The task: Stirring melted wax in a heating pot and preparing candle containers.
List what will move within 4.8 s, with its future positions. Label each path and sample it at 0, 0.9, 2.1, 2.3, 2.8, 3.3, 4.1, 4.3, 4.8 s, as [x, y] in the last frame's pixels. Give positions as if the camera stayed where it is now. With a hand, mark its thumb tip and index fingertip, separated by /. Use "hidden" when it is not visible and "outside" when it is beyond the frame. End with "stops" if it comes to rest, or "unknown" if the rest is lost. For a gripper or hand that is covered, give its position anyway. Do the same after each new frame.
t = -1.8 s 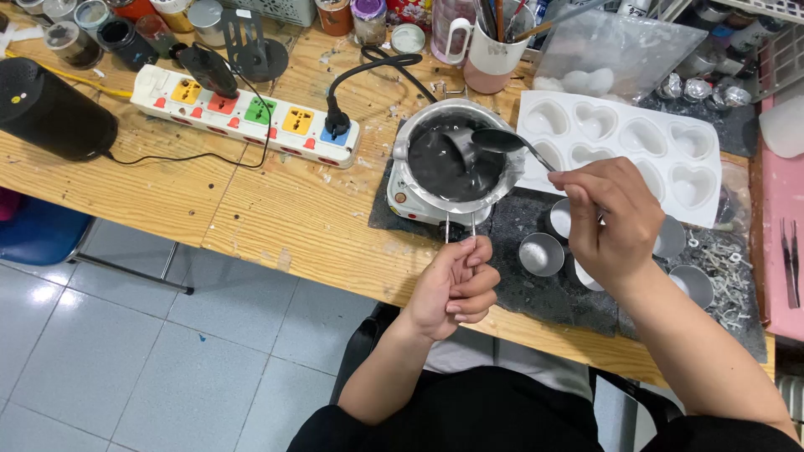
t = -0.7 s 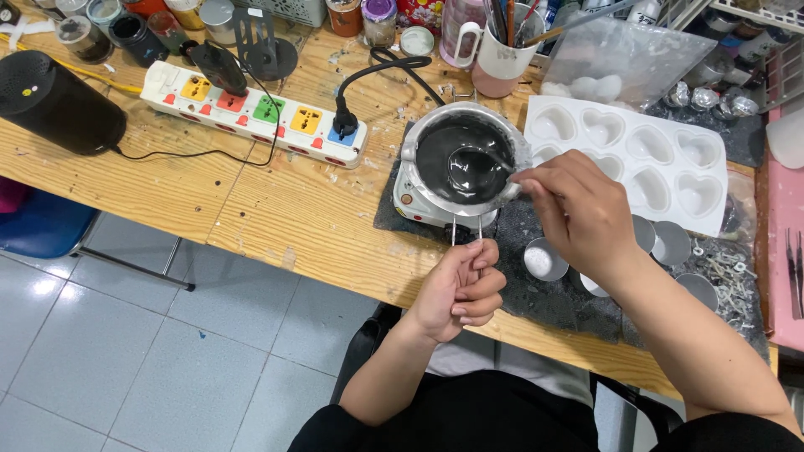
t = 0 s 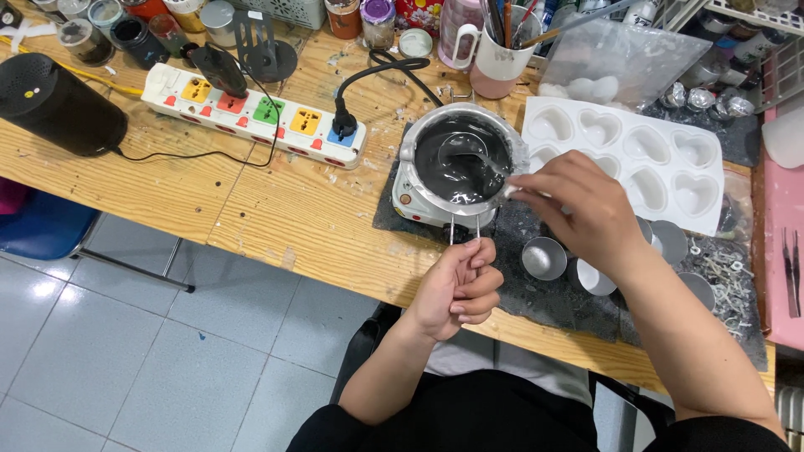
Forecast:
metal spoon: [490, 164] [554, 135] stops
steel melting pot with wire handle: [462, 159] [473, 164] [493, 166] [524, 168] stops
small metal cup: hidden [615, 239] [615, 239] [615, 239] [637, 236] [636, 244] [648, 245] [654, 247] [618, 229]
left hand: [473, 238]/[472, 266] [457, 237]/[468, 261] [418, 271]/[457, 269] [442, 305]/[473, 288] [577, 347]/[581, 321] [603, 245]/[572, 214] [558, 241]/[560, 196] [550, 230]/[557, 219] [545, 231]/[545, 231]
right hand: [521, 196]/[518, 179] [618, 190]/[615, 167] [675, 292]/[701, 262] [641, 280]/[653, 228] [646, 270]/[664, 210] [640, 275]/[658, 222] [638, 273]/[656, 222] [640, 272]/[661, 221] [599, 253]/[613, 206]

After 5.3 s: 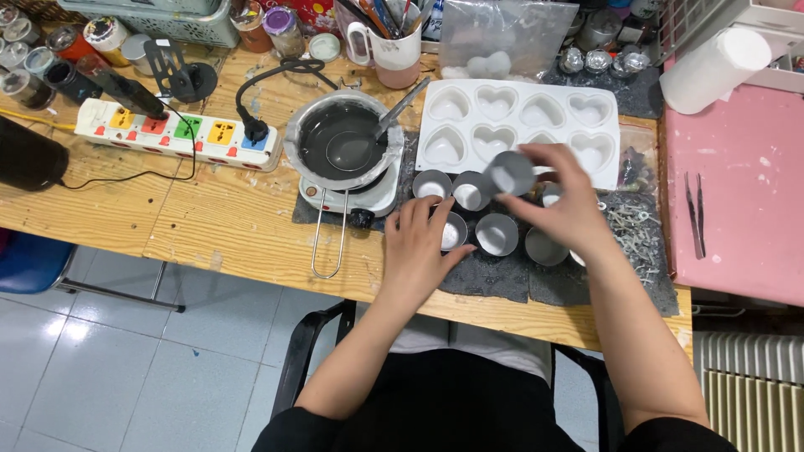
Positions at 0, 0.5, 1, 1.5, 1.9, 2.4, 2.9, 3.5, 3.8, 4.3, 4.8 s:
small metal cup: [509, 175] [515, 192] [507, 191] stops
small metal cup: [450, 231] [447, 232] [445, 230] [440, 223] [439, 221] [447, 215] [475, 199] [529, 203] [441, 221] [432, 225] [426, 219]
small metal cup: [496, 234] [496, 234] [496, 234] [496, 234] [496, 234] [496, 234] [496, 234] [496, 234] [496, 234] [491, 225] [470, 227]
left hand: [469, 248]/[449, 199] [451, 255]/[452, 210] [453, 252]/[449, 205] [446, 243]/[438, 207] [428, 254]/[415, 228] [435, 256]/[429, 227] [433, 261]/[427, 227] [486, 268]/[462, 225] [470, 298]/[454, 251] [485, 306]/[470, 255] [432, 250]/[435, 232]
right hand: [502, 200]/[519, 149] [508, 219]/[527, 165] [480, 254]/[487, 235] [454, 294]/[454, 271] [442, 255]/[438, 237] [446, 236]/[447, 232] [488, 213]/[493, 212] [532, 228]/[537, 225] [445, 251]/[441, 238] [485, 252]/[490, 235] [474, 257]/[471, 247]

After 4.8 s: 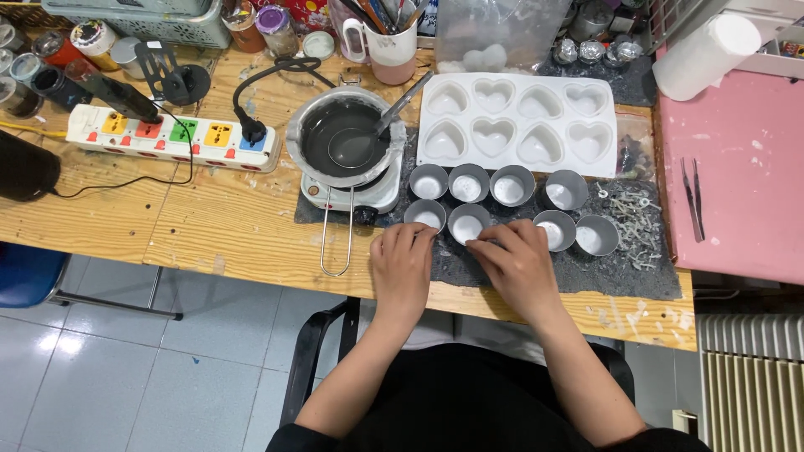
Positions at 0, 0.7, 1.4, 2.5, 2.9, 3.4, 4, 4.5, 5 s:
small metal cup: [511, 186] [516, 187] [521, 184] [511, 231] stops
small metal cup: [555, 230] [555, 230] [555, 230] [555, 230] [555, 230] [556, 237] [555, 246] stops
left hand: [431, 248]/[433, 230] [493, 239]/[492, 215] [490, 219]/[490, 194] [487, 205]/[489, 177] [490, 208]/[496, 183] [522, 248]/[524, 209] [519, 231]/[522, 185] [522, 231]/[527, 186] [559, 269]/[540, 224]
right hand: [474, 254]/[470, 244] [513, 214]/[514, 205] [523, 207]/[530, 200] [519, 258]/[521, 248] [522, 257]/[531, 238] [557, 267]/[560, 256] [580, 193]/[584, 182] [571, 187]/[572, 178] [586, 245]/[606, 202]

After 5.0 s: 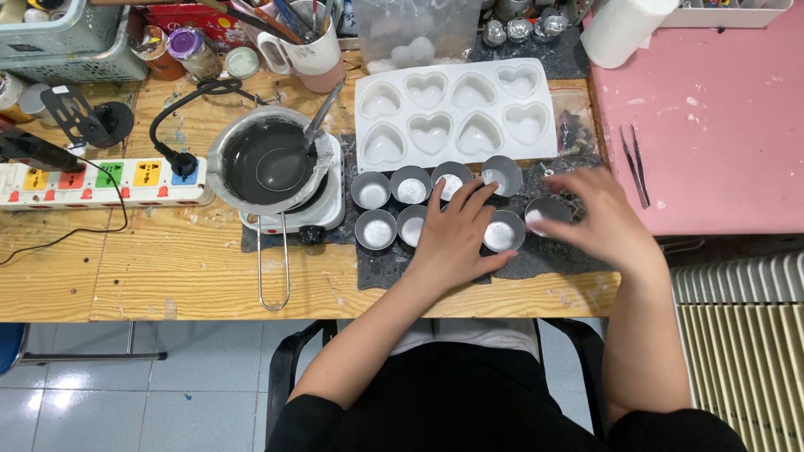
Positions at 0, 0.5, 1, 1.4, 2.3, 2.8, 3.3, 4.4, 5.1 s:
metal spoon: [323, 113] [323, 113] [323, 113] [323, 113] [323, 113] [320, 118] [275, 134] [309, 143] [296, 157]
small metal cup: [500, 176] [500, 176] [505, 176] [520, 167] [490, 174] stops
left hand: [510, 256]/[486, 213] [504, 246]/[486, 198] [492, 230]/[470, 179] [488, 221]/[466, 178] [428, 242]/[437, 208] [285, 237]/[318, 233] [266, 248]/[309, 241] [300, 254]/[321, 249] [304, 244]/[325, 248]
right hand: [533, 227]/[546, 181] [534, 248]/[549, 194] [521, 174]/[520, 158] [536, 164]/[534, 154] [480, 155]/[484, 133] [327, 109]/[322, 104] [300, 142]/[286, 136] [327, 116]/[324, 124] [328, 187]/[308, 175]

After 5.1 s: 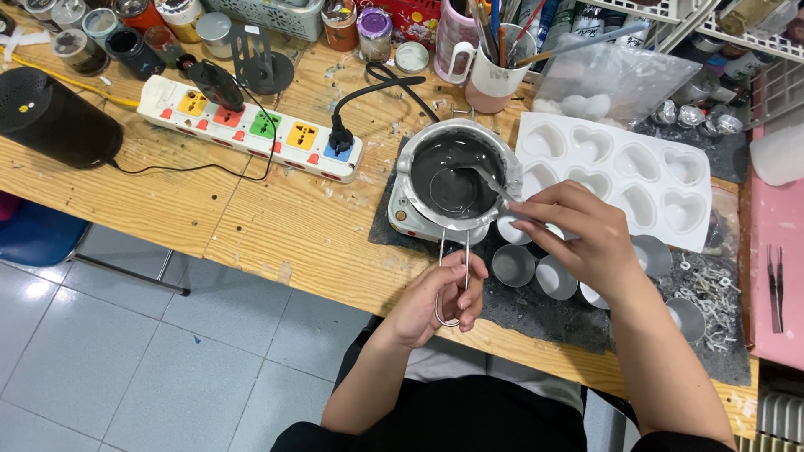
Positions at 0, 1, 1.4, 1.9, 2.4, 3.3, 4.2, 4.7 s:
metal spoon: [490, 181] [505, 171] [510, 164] [508, 159] [504, 170] [491, 166] [503, 169] [511, 154]
small metal cup: hidden hidden hidden hidden hidden hidden [436, 180] [463, 168]
left hand: [460, 264]/[479, 274] [494, 182]/[503, 157] [495, 175]/[494, 170] [478, 173]/[471, 166] [449, 229]/[433, 239] [467, 268]/[484, 278] [466, 265]/[479, 283] [464, 265]/[477, 283]
right hand: [520, 223]/[514, 207] [531, 179]/[527, 174] [538, 162]/[536, 160] [542, 153]/[538, 149] [531, 164]/[528, 161] [538, 186]/[528, 186] [574, 151]/[549, 158] [570, 171]/[558, 168]

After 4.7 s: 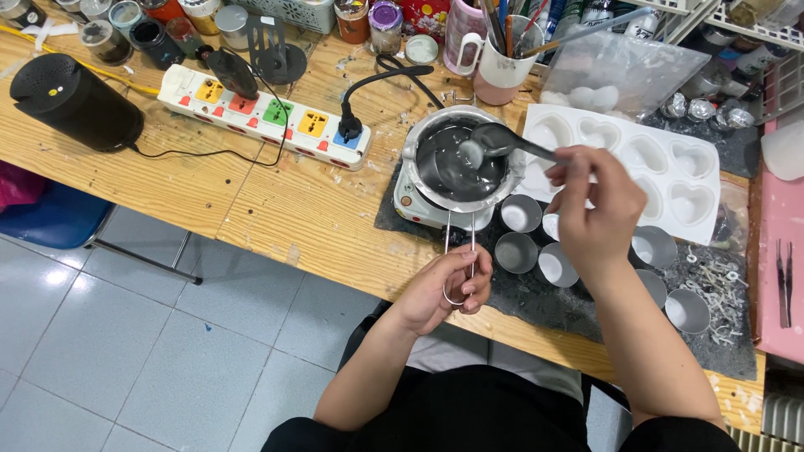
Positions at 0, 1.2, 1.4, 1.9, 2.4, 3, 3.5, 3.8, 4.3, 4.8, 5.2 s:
metal spoon: [518, 144] [508, 177] stops
steel melting pot with wire handle: [462, 158] [481, 160] [480, 160] [476, 157] [459, 155] [451, 154] stops
metal tweezers: [785, 284] [785, 284] [785, 284] [796, 230] [546, 140] [485, 128] [503, 137] [477, 161] [486, 174] [496, 185] [492, 196]
small metal cup: [469, 154] hidden hidden hidden hidden hidden [446, 164] [452, 156] [451, 146] [458, 157] [456, 171]
right hand: [574, 157]/[562, 154] [766, 252]/[783, 246] [795, 294]/outside [797, 265]/outside [548, 141]/[556, 123] [463, 148]/[468, 135] [487, 151]/[486, 136] [499, 172]/[484, 161] [508, 215]/[491, 214] [508, 221]/[499, 222] [510, 231]/[503, 236]

